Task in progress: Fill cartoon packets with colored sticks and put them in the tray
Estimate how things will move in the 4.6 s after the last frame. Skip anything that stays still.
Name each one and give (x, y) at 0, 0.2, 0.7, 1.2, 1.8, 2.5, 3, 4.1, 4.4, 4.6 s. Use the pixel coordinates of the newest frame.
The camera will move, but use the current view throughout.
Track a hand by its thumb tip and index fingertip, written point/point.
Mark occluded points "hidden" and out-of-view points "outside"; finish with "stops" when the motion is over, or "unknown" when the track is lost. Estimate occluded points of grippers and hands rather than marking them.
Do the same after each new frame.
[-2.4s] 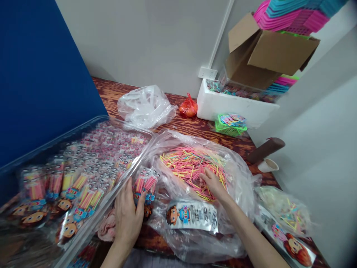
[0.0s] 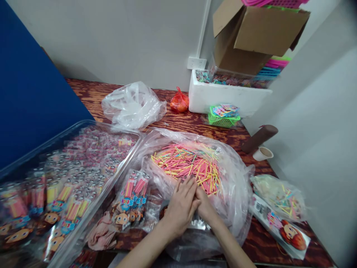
cartoon packet: (192, 220) (192, 220) (192, 220) (190, 214) (177, 207) (166, 208) (158, 209) (131, 196) (131, 191) (125, 201)
bunch of colored sticks: (195, 187) (192, 188) (193, 187) (194, 187) (194, 186) (183, 177) (160, 202) (133, 188) (131, 184) (130, 189)
bunch of colored sticks: hidden hidden hidden hidden hidden hidden hidden hidden (190, 167) (189, 182)
left hand: (197, 200)/(199, 180) (188, 200)/(191, 185) (187, 211)/(189, 204) (185, 200)/(186, 206) (173, 194)/(178, 194) (168, 193)/(173, 195) (156, 199)/(159, 197) (135, 196)/(123, 181) (145, 199)/(141, 182) (165, 186)/(162, 171)
right hand: (188, 189)/(182, 186) (189, 189)/(183, 188) (192, 189)/(186, 189) (194, 189)/(188, 189) (194, 187)/(188, 187) (182, 171)/(178, 171) (161, 196)/(156, 195) (189, 165)/(186, 167) (186, 167)/(190, 173) (183, 181)/(188, 187)

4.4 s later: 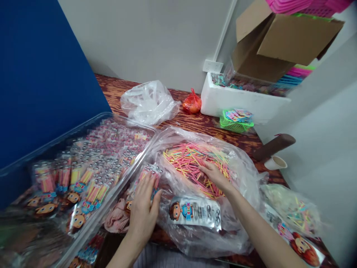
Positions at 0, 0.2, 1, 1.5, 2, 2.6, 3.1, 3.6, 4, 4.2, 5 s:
cartoon packet: (144, 182) (139, 192) stops
cartoon packet: (195, 212) (195, 212) (195, 212) (195, 212) (195, 212) (195, 212) (195, 212) (196, 208) (195, 204) (186, 202) (180, 200)
bunch of colored sticks: (202, 167) (201, 181) (207, 175) (203, 179) (201, 180) (201, 183) (204, 186) (207, 186) (208, 186) (209, 187) (199, 179)
left hand: (160, 191)/(156, 175) (179, 181)/(176, 167) (203, 191)/(203, 199) (197, 183)/(199, 183) (201, 189)/(201, 172) (196, 208)/(195, 200) (195, 199)/(197, 200) (193, 195)/(195, 197) (188, 192)/(192, 191) (184, 185)/(188, 186) (182, 186)/(185, 191)
right hand: (198, 166)/(202, 173) (196, 179)/(199, 186) (209, 166)/(210, 167) (201, 175)/(201, 177) (197, 180)/(195, 178) (200, 184)/(194, 183) (202, 186)/(195, 184) (205, 186)/(199, 184) (207, 186)/(201, 183) (208, 186)/(202, 183) (200, 174)/(197, 174)

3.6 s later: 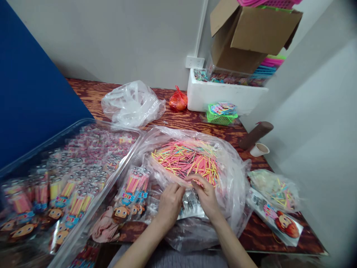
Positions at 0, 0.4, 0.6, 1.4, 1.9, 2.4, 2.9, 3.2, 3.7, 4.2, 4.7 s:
cartoon packet: (187, 203) (185, 200) (175, 199) (170, 198) (167, 197) (134, 192) (131, 192) (132, 190) (130, 193) stops
bunch of colored sticks: (195, 181) (196, 181) (196, 181) (185, 175) (169, 188) (136, 183) (133, 183) stops
bunch of colored sticks: hidden hidden hidden hidden hidden hidden hidden hidden (188, 161) (193, 167) (183, 182)
left hand: (183, 191)/(185, 193) (178, 190)/(182, 187) (172, 183)/(177, 183) (169, 185)/(173, 189) (163, 186)/(169, 186) (131, 184)/(131, 179) (134, 188)/(124, 175) (137, 191)/(130, 176) (153, 191)/(152, 176) (167, 184)/(168, 172) (180, 167)/(183, 163)
right hand: (192, 181)/(185, 180) (194, 181)/(188, 179) (195, 180)/(189, 179) (183, 170)/(181, 171) (171, 181)/(167, 180) (185, 176)/(182, 176) (175, 169)/(175, 166) (183, 164)/(181, 165) (187, 162)/(186, 165) (186, 163)/(190, 168) (179, 187)/(180, 190)

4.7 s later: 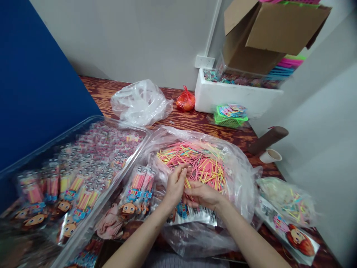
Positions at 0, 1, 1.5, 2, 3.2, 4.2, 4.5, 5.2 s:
cartoon packet: (192, 214) (192, 214) (192, 214) (194, 215) (168, 192) (169, 199) (167, 200) (137, 191)
bunch of colored sticks: (189, 185) (194, 200) (201, 200) (202, 203) (200, 198) (189, 166) (177, 177) (139, 182)
left hand: (186, 170)/(189, 165) (189, 204)/(190, 186) (185, 203)/(189, 192) (194, 206)/(194, 201) (169, 180)/(174, 180) (170, 183)/(176, 186) (170, 184)/(175, 185) (139, 186)/(132, 172)
right hand: (185, 190)/(186, 194) (190, 202)/(185, 199) (195, 198)/(191, 201) (196, 201)/(189, 202) (194, 196)/(189, 199) (189, 158)/(187, 161) (177, 175)/(175, 171) (157, 194)/(161, 184)

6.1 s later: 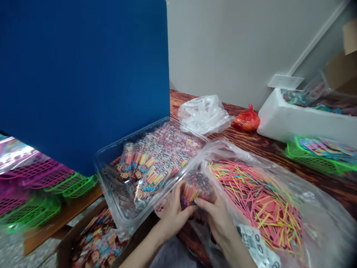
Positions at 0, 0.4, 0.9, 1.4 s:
stack of filled cartoon packets: (194, 191) (199, 202) (196, 202) (194, 201)
left hand: (193, 205)/(184, 181) (196, 212)/(188, 184) (198, 212)/(194, 194) (196, 212)/(194, 195)
right hand: (194, 198)/(198, 182) (195, 209)/(198, 191) (202, 212)/(202, 193) (209, 216)/(195, 193)

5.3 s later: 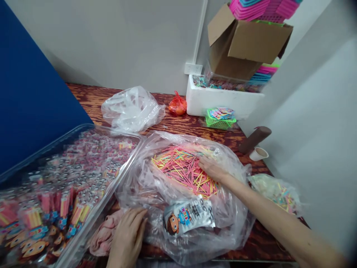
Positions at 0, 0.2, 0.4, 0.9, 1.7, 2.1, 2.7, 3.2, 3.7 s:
cartoon packet: (189, 217) (189, 217) (189, 217) (189, 217) (188, 216) (182, 209) (171, 199) (163, 200) (156, 203)
bunch of colored sticks: hidden hidden (202, 162) (201, 187) (196, 207) (197, 208) (196, 208) (203, 173) (199, 182)
left hand: (145, 222)/(149, 214) (145, 219)/(149, 211) (157, 212)/(162, 203) (188, 209)/(190, 197) (184, 201)/(184, 206) (179, 197)/(184, 195) (171, 186)/(170, 192) (160, 189)/(161, 192) (156, 187)/(155, 196)
right hand: (201, 165)/(201, 169) (200, 166)/(199, 169) (200, 161)/(195, 163) (197, 188)/(195, 189) (193, 205)/(186, 205) (192, 205)/(184, 204) (191, 205)/(183, 205) (203, 176)/(203, 180) (203, 190)/(198, 188)

